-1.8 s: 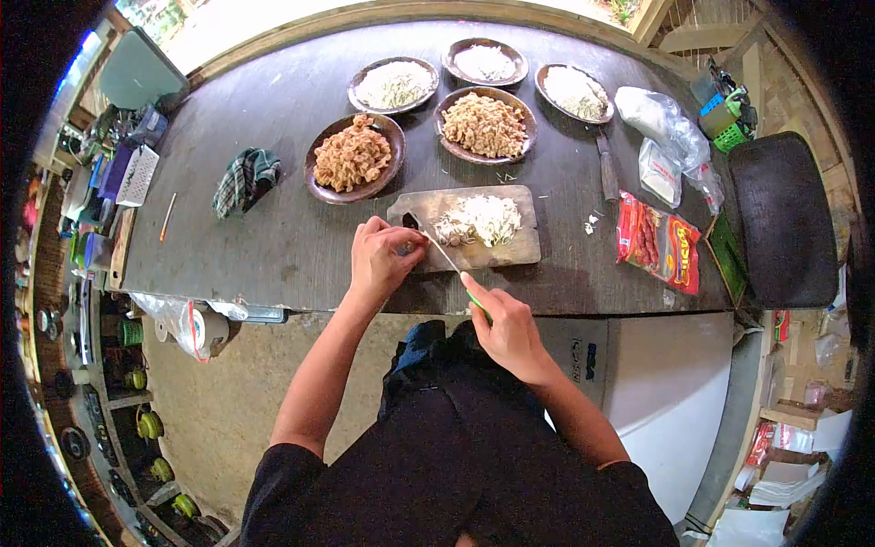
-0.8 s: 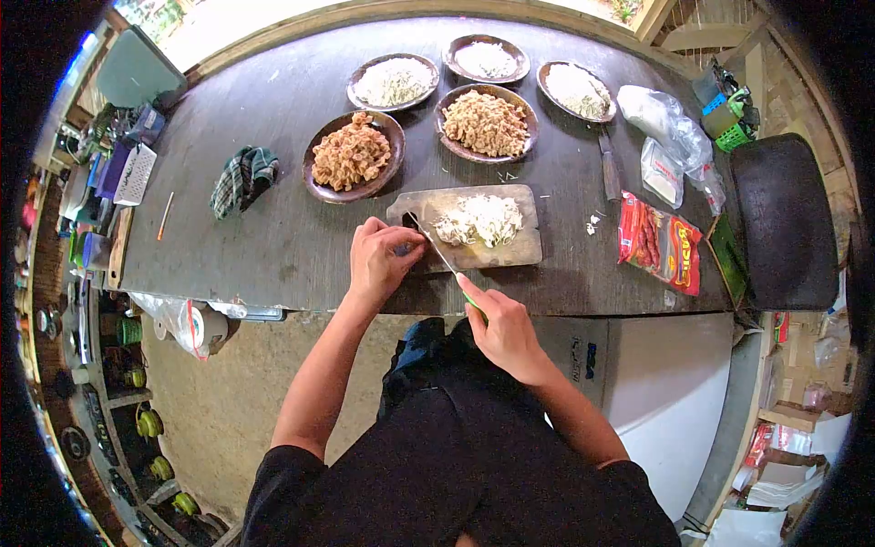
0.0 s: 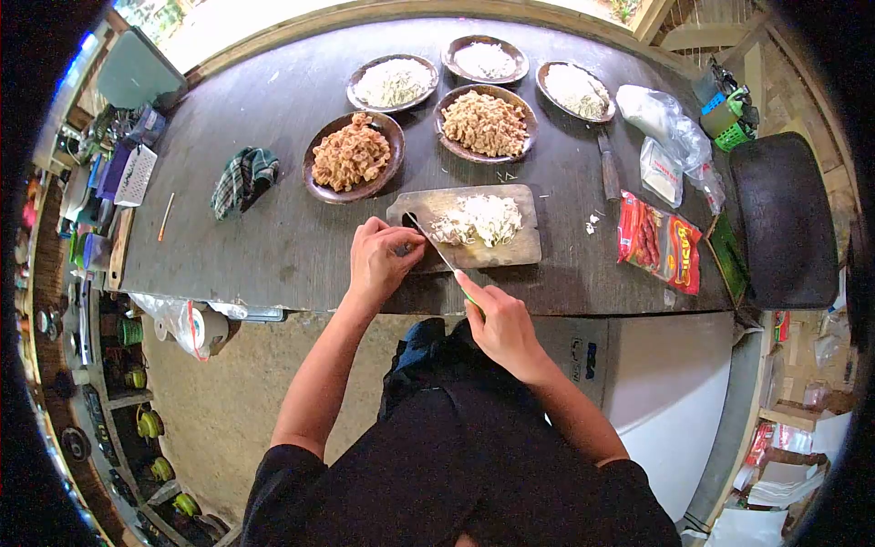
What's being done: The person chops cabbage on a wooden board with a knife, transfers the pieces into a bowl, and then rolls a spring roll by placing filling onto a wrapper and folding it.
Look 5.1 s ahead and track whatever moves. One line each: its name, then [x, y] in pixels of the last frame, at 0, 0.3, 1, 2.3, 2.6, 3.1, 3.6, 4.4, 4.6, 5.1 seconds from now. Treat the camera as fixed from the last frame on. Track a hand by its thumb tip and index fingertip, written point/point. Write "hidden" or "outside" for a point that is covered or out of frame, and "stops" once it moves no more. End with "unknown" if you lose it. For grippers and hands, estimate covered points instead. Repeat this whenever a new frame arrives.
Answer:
green-handled kitchen knife: [447, 263] [454, 259] [451, 266] [462, 264] stops
left hand: [420, 249]/[419, 239] [419, 250]/[418, 240] [420, 248]/[417, 241] [438, 247]/[435, 236] stops
right hand: [468, 304]/[459, 269] [475, 304]/[467, 269] [471, 308]/[463, 272] [481, 313]/[477, 277] [477, 308]/[472, 271] stops

